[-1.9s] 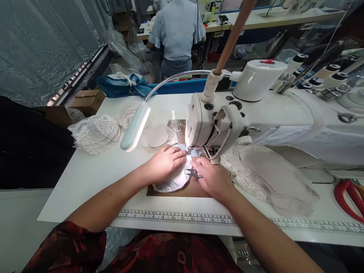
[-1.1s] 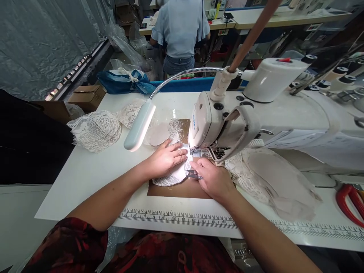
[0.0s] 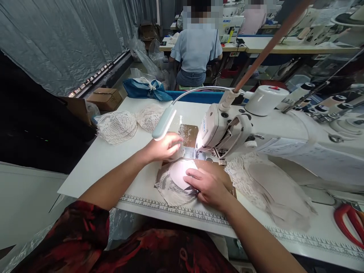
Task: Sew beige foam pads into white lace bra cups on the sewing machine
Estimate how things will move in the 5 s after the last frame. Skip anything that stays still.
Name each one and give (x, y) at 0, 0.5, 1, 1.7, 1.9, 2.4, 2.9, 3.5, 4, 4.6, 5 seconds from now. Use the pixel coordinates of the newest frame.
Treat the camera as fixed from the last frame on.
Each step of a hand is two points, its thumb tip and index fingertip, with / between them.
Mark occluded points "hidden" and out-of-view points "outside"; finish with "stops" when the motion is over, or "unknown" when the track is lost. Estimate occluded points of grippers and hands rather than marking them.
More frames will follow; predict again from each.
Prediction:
black thread snips: (200, 179) (202, 186) (195, 166) (192, 167) (193, 171) (192, 171) (195, 165) (193, 162) (193, 169) (190, 168) (224, 196)
white lace bra cup with beige pad: (178, 183) (202, 196) (204, 202) (205, 202) (204, 202) (204, 203) (207, 208) (208, 208) (206, 209) (207, 212) (210, 209)
white lace bra cup with beige pad: (173, 150) (171, 170) (169, 185) (169, 186) (169, 187) (171, 188) (169, 180) (173, 184) (173, 185) (173, 190) (172, 190)
left hand: (180, 147)/(185, 143) (176, 154)/(175, 157) (184, 171)/(186, 163) (186, 171)/(186, 173) (187, 173)/(182, 176) (183, 174)/(184, 174) (175, 166)/(175, 165) (184, 169)/(184, 171) (186, 170)/(183, 172) (188, 176)/(179, 176) (172, 183)/(172, 177)
right hand: (203, 188)/(187, 182) (197, 184)/(200, 188) (186, 168)/(189, 174) (192, 169)/(186, 164) (188, 173)/(186, 169) (185, 171)/(184, 166) (187, 166)/(186, 166) (193, 163)/(187, 159) (188, 170)/(186, 166) (185, 169)/(184, 169) (212, 196)/(219, 199)

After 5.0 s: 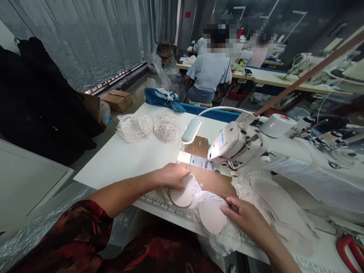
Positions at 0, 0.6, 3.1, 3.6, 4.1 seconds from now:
black thread snips: (232, 206) (180, 141) (351, 221) (272, 228) (239, 205)
white lace bra cup with beige pad: (214, 219) (163, 131) (165, 127) stops
white lace bra cup with beige pad: (181, 194) (127, 126) (137, 128) stops
white lace bra cup with beige pad: hidden hidden (312, 211) (224, 239) (195, 215)
left hand: (183, 187)/(183, 181) (141, 123)/(147, 119) unknown
right hand: (220, 205)/(226, 209) (177, 140)/(171, 135) (337, 206)/(332, 203) (246, 218)/(242, 220) (230, 207)/(230, 193)

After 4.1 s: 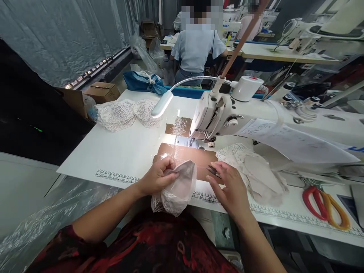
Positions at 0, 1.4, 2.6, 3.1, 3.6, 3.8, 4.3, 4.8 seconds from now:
black thread snips: (214, 172) (225, 178) stops
white lace bra cup with beige pad: (176, 187) (125, 151) stops
white lace bra cup with beige pad: hidden (199, 173) (171, 209) (173, 187) (174, 181) (172, 173) (177, 177) (168, 191)
left hand: (178, 174)/(172, 172) (158, 183)/(164, 159) (172, 200)/(180, 173) (168, 170)/(159, 182) (148, 156)/(164, 166) (166, 174)/(178, 171) (151, 199)/(153, 197) (165, 193)/(171, 182)
right hand: (208, 176)/(209, 164) (184, 193)/(183, 194) (172, 206)/(175, 202) (189, 180)/(178, 185) (195, 173)/(190, 184) (180, 177)/(179, 183) (183, 177)/(187, 180) (172, 183)/(173, 189)

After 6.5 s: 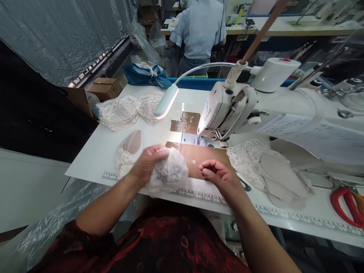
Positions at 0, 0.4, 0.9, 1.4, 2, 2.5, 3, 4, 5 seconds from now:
white lace bra cup with beige pad: (129, 152) (129, 152) (129, 152) (129, 152) (129, 152) (129, 152) (125, 153) (238, 177) (180, 192)
white lace bra cup with beige pad: (169, 171) (178, 148) (181, 157) (182, 146) (181, 141) (180, 140) (166, 150) (126, 147) (129, 150)
left hand: (171, 152)/(166, 157) (192, 149)/(191, 153) (197, 154)/(197, 155) (196, 147)/(199, 144) (195, 144)/(199, 140) (190, 146)/(191, 137) (117, 143)/(116, 145) (153, 170)/(153, 148) (169, 196)/(175, 184)
right hand: (203, 170)/(201, 168) (214, 159)/(208, 159) (205, 158)/(198, 158) (207, 154)/(198, 148) (205, 154)/(197, 149) (205, 154)/(198, 146) (201, 154)/(197, 148) (211, 193)/(208, 186) (184, 189)/(191, 173)

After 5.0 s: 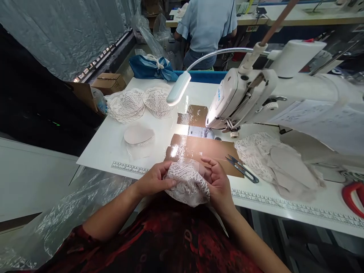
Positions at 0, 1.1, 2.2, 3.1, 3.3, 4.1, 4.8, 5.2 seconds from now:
white lace bra cup with beige pad: (188, 182) hidden (189, 186) (192, 187) (192, 187) (188, 189) (161, 129) (186, 139)
left hand: (179, 183)/(183, 173) (172, 180)/(167, 179) (188, 173)/(189, 174) (190, 176)/(186, 172) (192, 172)/(192, 169) (196, 175)/(193, 178) (171, 122)/(166, 131) (206, 153)/(201, 155)

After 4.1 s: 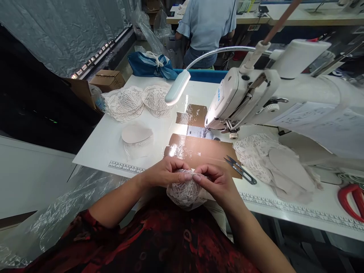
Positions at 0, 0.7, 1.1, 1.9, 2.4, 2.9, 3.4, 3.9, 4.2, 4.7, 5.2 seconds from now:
white lace bra cup with beige pad: (185, 190) (160, 128) (186, 138) (188, 136) (189, 132) (187, 131) (190, 162) (192, 159) (190, 155) (193, 148) (192, 150)
left hand: (193, 177)/(190, 179) (169, 122)/(164, 131) (205, 153)/(200, 155) (203, 141)/(204, 139) (203, 138)/(206, 135) (193, 137)/(201, 133) (196, 152)/(203, 148) (197, 148)/(204, 141) (196, 145)/(204, 138) (197, 149)/(200, 147) (195, 147)/(194, 150)
right hand: (193, 175)/(194, 178) (223, 158)/(219, 157) (212, 148)/(203, 147) (211, 148)/(203, 141) (211, 148)/(203, 142) (212, 147)/(203, 141) (214, 150)/(202, 144) (212, 147)/(204, 144) (213, 147)/(205, 142) (218, 150)/(208, 142) (213, 155)/(203, 151)

